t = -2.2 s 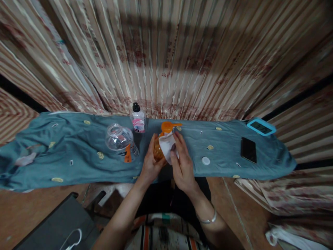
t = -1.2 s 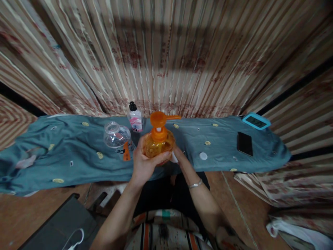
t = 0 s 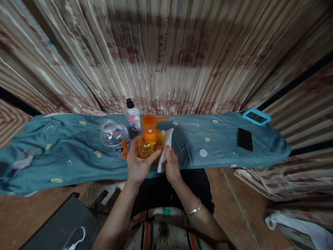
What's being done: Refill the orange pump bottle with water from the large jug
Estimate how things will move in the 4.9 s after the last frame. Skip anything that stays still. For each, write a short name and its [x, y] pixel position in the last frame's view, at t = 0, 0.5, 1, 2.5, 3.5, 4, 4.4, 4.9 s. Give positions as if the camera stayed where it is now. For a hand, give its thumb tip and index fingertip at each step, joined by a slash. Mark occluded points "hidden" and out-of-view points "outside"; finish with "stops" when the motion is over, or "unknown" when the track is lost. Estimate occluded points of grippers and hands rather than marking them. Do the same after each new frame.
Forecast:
orange pump bottle: [150, 144] [164, 141] [163, 141] [193, 148] [199, 143] [192, 121] [194, 116] [195, 115]
white paper tissue: [165, 149] [176, 141] [155, 130] [166, 151] [166, 165] [162, 157] stops
left hand: [161, 149]/[145, 136] [170, 151]/[160, 128] [169, 151]/[157, 136] [165, 151]/[171, 153] [170, 160]/[172, 160] [157, 156]/[156, 158] [156, 158]/[152, 156] [156, 158]/[153, 156]
right hand: [167, 144]/[157, 144] [175, 119]/[161, 125] unknown

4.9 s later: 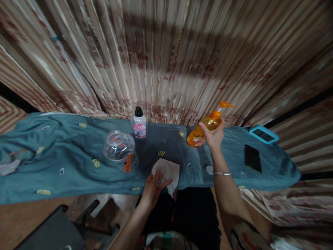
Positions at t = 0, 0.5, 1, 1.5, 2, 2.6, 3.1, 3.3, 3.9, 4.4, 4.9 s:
white paper tissue: [167, 173] [169, 176] [169, 182] [162, 172] stops
small clear bottle with pink label: [139, 126] [139, 126] [139, 126] [139, 126] [139, 126] [148, 128] [170, 181] [175, 188] [182, 202] [178, 202] [176, 197]
black bottle cap: [138, 111] [138, 111] [138, 111] [138, 111] [138, 111] [152, 114] [184, 175] [193, 185] [214, 204] [203, 208] [199, 199]
left hand: [160, 171]/[157, 169] [161, 167]/[160, 170] [163, 170]/[164, 172] [152, 175]/[143, 162] [139, 183]/[135, 176] [145, 185]/[141, 178] [176, 192]/[160, 168] [179, 199]/[164, 174] [181, 215]/[174, 184] [177, 215]/[169, 185] [173, 210]/[167, 183]
right hand: [200, 123]/[218, 116] [203, 139]/[227, 130] [174, 179]/[171, 176] [173, 157]/[175, 154] [159, 148]/[166, 138] [145, 124]/[152, 119] [168, 188]/[178, 174] [180, 192]/[190, 170] [198, 201]/[195, 187] [195, 207]/[202, 177] [192, 197]/[200, 176]

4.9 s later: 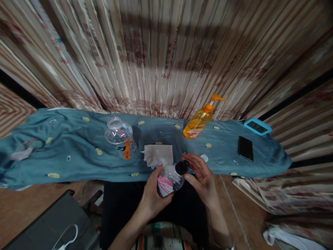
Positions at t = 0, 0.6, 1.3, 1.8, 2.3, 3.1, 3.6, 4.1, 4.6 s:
small clear bottle with pink label: [170, 180] [167, 180] [157, 178] [148, 181] [117, 189] [144, 145] [159, 147] stops
black bottle cap: [182, 167] [180, 166] [188, 153] [184, 152] [184, 152] hidden hidden hidden hidden
large clear jug with orange label: [120, 138] [120, 138] [120, 138] [120, 138] [120, 137] [189, 148] [198, 162] [192, 159] [192, 157]
left hand: [167, 191]/[161, 168] [165, 191]/[159, 168] [159, 189]/[144, 165] [152, 191]/[141, 171] [128, 195]/[113, 178] [154, 156]/[141, 144] [165, 157]/[153, 142] [166, 155]/[154, 139] [167, 154]/[156, 139]
right hand: [180, 172]/[187, 155] [172, 173]/[178, 164] [181, 149]/[185, 149] [173, 149]/[181, 140] [114, 150]/[129, 132] [173, 165]/[178, 163] [192, 179]/[201, 169] [192, 176]/[201, 159] [194, 175]/[202, 154]

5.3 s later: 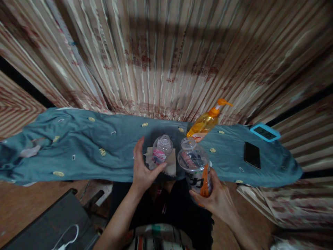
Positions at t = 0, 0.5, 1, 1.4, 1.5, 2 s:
large clear jug with orange label: [196, 167] [195, 181] [201, 184] [200, 176] [197, 173] [202, 173]
left hand: [165, 162]/[145, 141] [212, 210]/[190, 165] [219, 218]/[194, 163] [173, 172]/[149, 146] [172, 161]/[149, 136] [171, 156]/[158, 137]
right hand: [192, 188]/[203, 167] [187, 208]/[199, 177] [217, 200]/[202, 192] [221, 191]/[205, 185] [219, 190]/[206, 183] [221, 192]/[214, 189]

